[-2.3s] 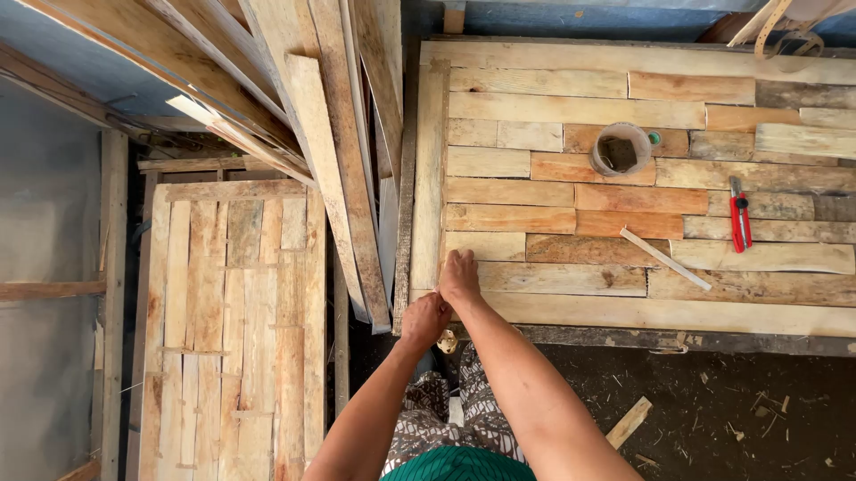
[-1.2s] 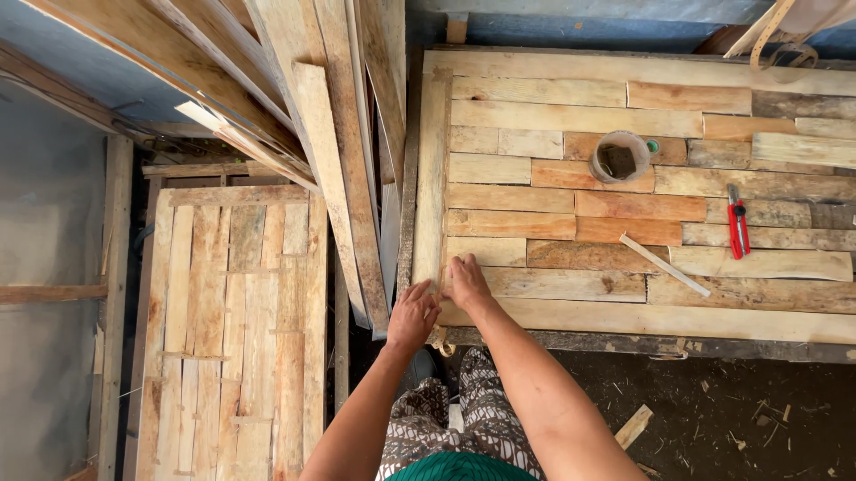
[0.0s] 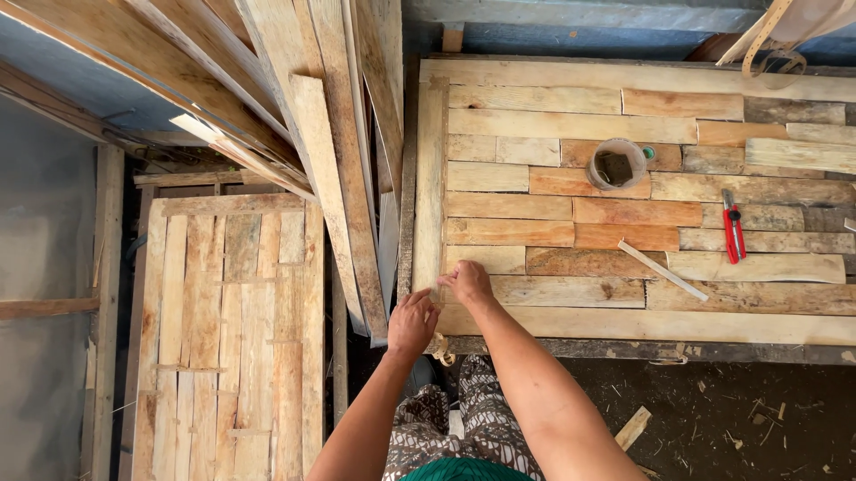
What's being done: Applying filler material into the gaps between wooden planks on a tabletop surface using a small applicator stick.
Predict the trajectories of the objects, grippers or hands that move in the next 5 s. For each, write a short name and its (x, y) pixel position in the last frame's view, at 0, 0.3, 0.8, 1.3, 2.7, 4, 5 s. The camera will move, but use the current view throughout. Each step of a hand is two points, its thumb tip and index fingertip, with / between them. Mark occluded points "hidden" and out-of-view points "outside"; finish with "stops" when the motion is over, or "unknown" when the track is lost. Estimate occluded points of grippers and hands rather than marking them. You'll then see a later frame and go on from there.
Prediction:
strip of brown paper tape: (441, 349) (443, 348) (442, 347) (439, 348) (536, 270) (629, 177) (616, 195)
left hand: (437, 309)/(430, 311) (438, 310)/(429, 311) (438, 312)/(430, 312) (436, 312)/(429, 313) (547, 271)/(541, 273) (629, 175)/(621, 192) (625, 193)/(615, 206)
right hand: (445, 277)/(454, 284) (441, 275)/(459, 282) (442, 271)/(460, 282) (439, 272)/(459, 285) (555, 265)/(553, 267) (636, 167)/(661, 155) (623, 174)/(647, 176)

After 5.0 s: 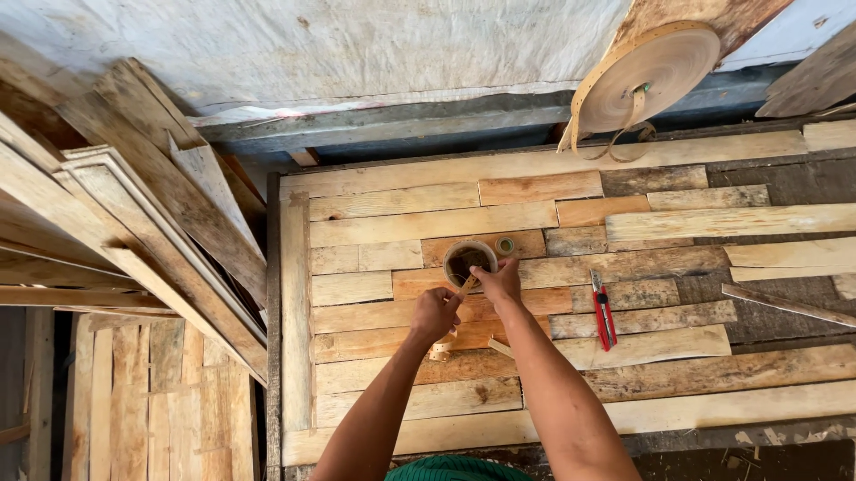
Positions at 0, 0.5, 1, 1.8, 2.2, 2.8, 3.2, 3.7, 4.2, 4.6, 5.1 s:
strip of brown paper tape: (463, 291) (452, 305) (449, 310) (405, 335) (317, 381) (290, 426) (292, 435) (289, 434) (287, 436) (287, 435) (293, 428)
left hand: (461, 295)/(458, 305) (447, 313)/(444, 322) (441, 322)/(440, 332) (390, 347)/(390, 351) (301, 405)/(284, 397) (280, 437)/(278, 437) stops
right hand: (472, 267)/(499, 264) (489, 260)/(498, 258) (469, 285)/(472, 287) (422, 308)/(428, 308) (342, 357)/(348, 357) (303, 411)/(310, 410) (297, 419)/(303, 419) (292, 421)/(297, 420) (287, 422)/(295, 422) (287, 423)/(293, 422) (307, 407)/(316, 405)

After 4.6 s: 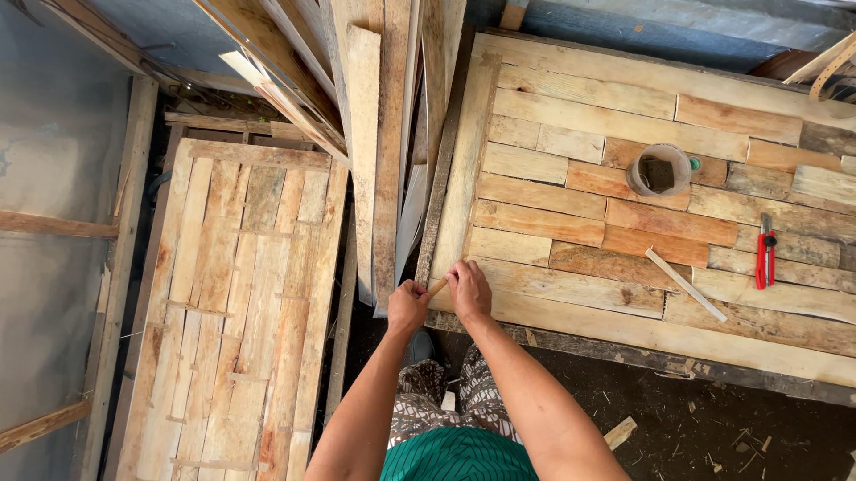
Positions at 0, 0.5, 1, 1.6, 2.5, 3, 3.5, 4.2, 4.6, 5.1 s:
strip of brown paper tape: (435, 289) (437, 286) (435, 286) (435, 286) (433, 289) (432, 290) (432, 293) (437, 292) (440, 289) (417, 279)
left hand: (428, 293)/(422, 294) (427, 294)/(421, 295) (430, 291)/(418, 289) (431, 290)/(420, 288) (429, 293)/(418, 293) (434, 293)/(420, 293) (434, 296)/(423, 300) (441, 298)/(432, 302) (448, 306)/(440, 308) (415, 275)/(415, 282)
right hand: (446, 274)/(453, 275) (456, 270)/(465, 270) (446, 274)/(463, 273) (445, 274)/(465, 271) (439, 279)/(466, 269) (436, 284)/(467, 266) (436, 284)/(465, 267) (436, 283)/(466, 267) (437, 281)/(466, 266) (460, 252)/(462, 266)

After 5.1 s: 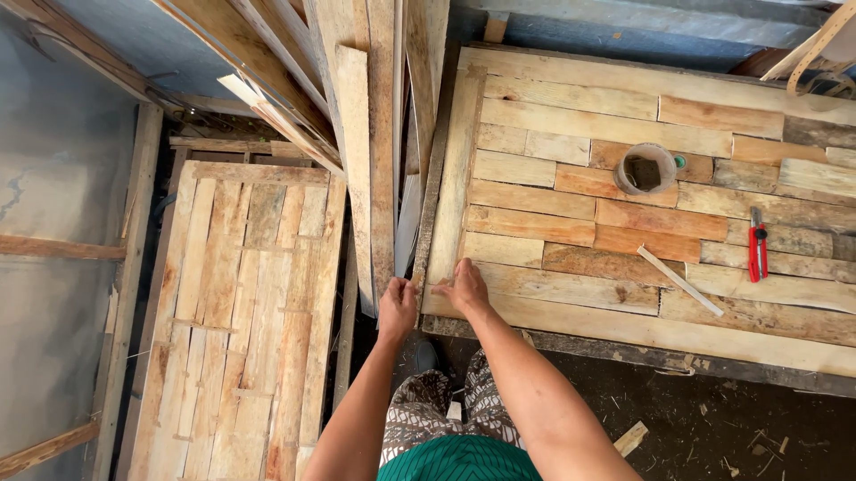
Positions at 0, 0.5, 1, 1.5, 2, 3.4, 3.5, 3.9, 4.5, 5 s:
strip of brown paper tape: (412, 286) (426, 278) (425, 277) (424, 275) (424, 277) (429, 280) (432, 281) (450, 290) (524, 269) (628, 223)
left hand: (410, 282)/(410, 289) (423, 279)/(423, 280) (419, 277)/(419, 278) (419, 276)/(419, 279) (419, 279)/(419, 279) (424, 285)/(422, 283) (427, 288)/(425, 288) (446, 292)/(446, 289) (517, 276)/(511, 282) (607, 240)/(597, 252)
right hand: (453, 258)/(456, 272) (430, 298)/(462, 274) (458, 265)/(458, 276) (435, 287)/(459, 275) (457, 265)/(459, 279) (443, 289)/(461, 285) (446, 287)/(456, 287) (455, 290)/(454, 290) (529, 268)/(531, 273) (633, 219)/(639, 221)

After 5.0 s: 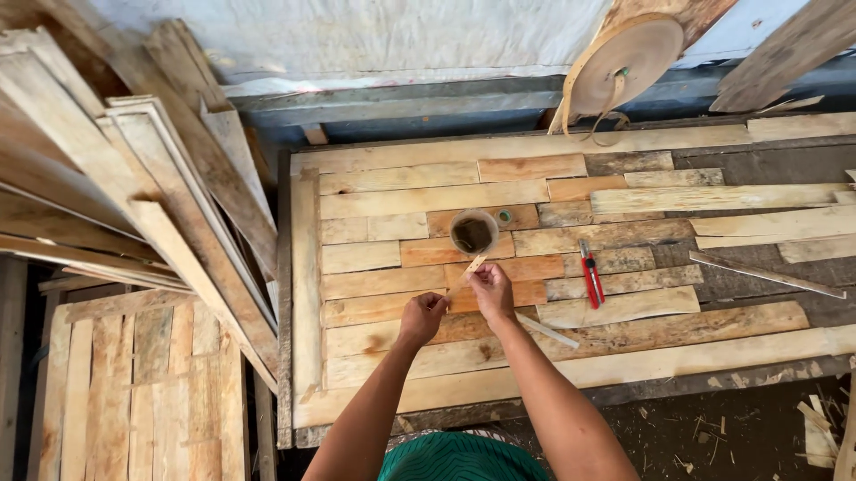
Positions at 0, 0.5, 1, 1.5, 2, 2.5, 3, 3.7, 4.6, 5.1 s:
strip of brown paper tape: (464, 277) (490, 238) (487, 232) (489, 225) (471, 255) (461, 264) (457, 274) (400, 335) (330, 395) (326, 393)
left hand: (447, 298)/(445, 308) (477, 250)/(473, 263) (477, 239)/(476, 251) (481, 242)/(478, 253) (466, 263)/(465, 274) (449, 282)/(450, 292) (444, 295)/(447, 304) (398, 351)/(403, 357) (333, 403)/(338, 407) (330, 401)/(335, 404)
right hand: (468, 273)/(474, 272) (498, 225)/(504, 227) (478, 236)/(504, 226) (477, 236)/(499, 235) (478, 232)/(501, 236) (498, 221)/(506, 222) (470, 245)/(473, 247) (398, 304)/(402, 304) (307, 366)/(314, 364) (305, 367)/(310, 364)

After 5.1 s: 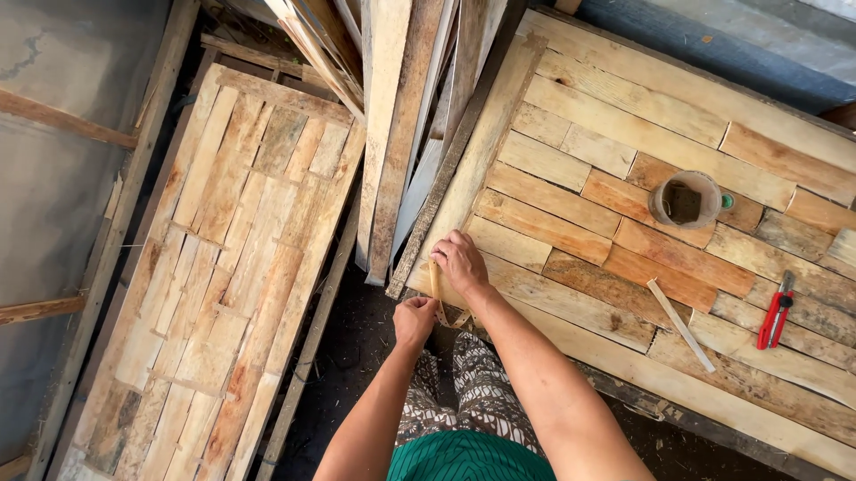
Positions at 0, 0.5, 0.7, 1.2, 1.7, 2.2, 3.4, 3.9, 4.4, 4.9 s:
strip of brown paper tape: (436, 291) (438, 292) (438, 291) (437, 291) (438, 292) (436, 292) (439, 292) (452, 299) (446, 292) (444, 293)
left hand: (435, 300)/(435, 305) (436, 301)/(436, 304) (436, 300)/(436, 304) (436, 301)/(436, 305) (436, 300)/(436, 304) (436, 300)/(435, 306) (446, 299)/(441, 305) (471, 309)/(465, 312) (447, 307)/(440, 309) (443, 306)/(439, 312)
right hand: (431, 255)/(435, 255) (433, 256)/(436, 255) (433, 256)/(438, 253) (434, 249)/(443, 238) (430, 256)/(443, 234) (430, 265)/(447, 238) (431, 280)/(449, 243) (433, 277)/(449, 243) stops

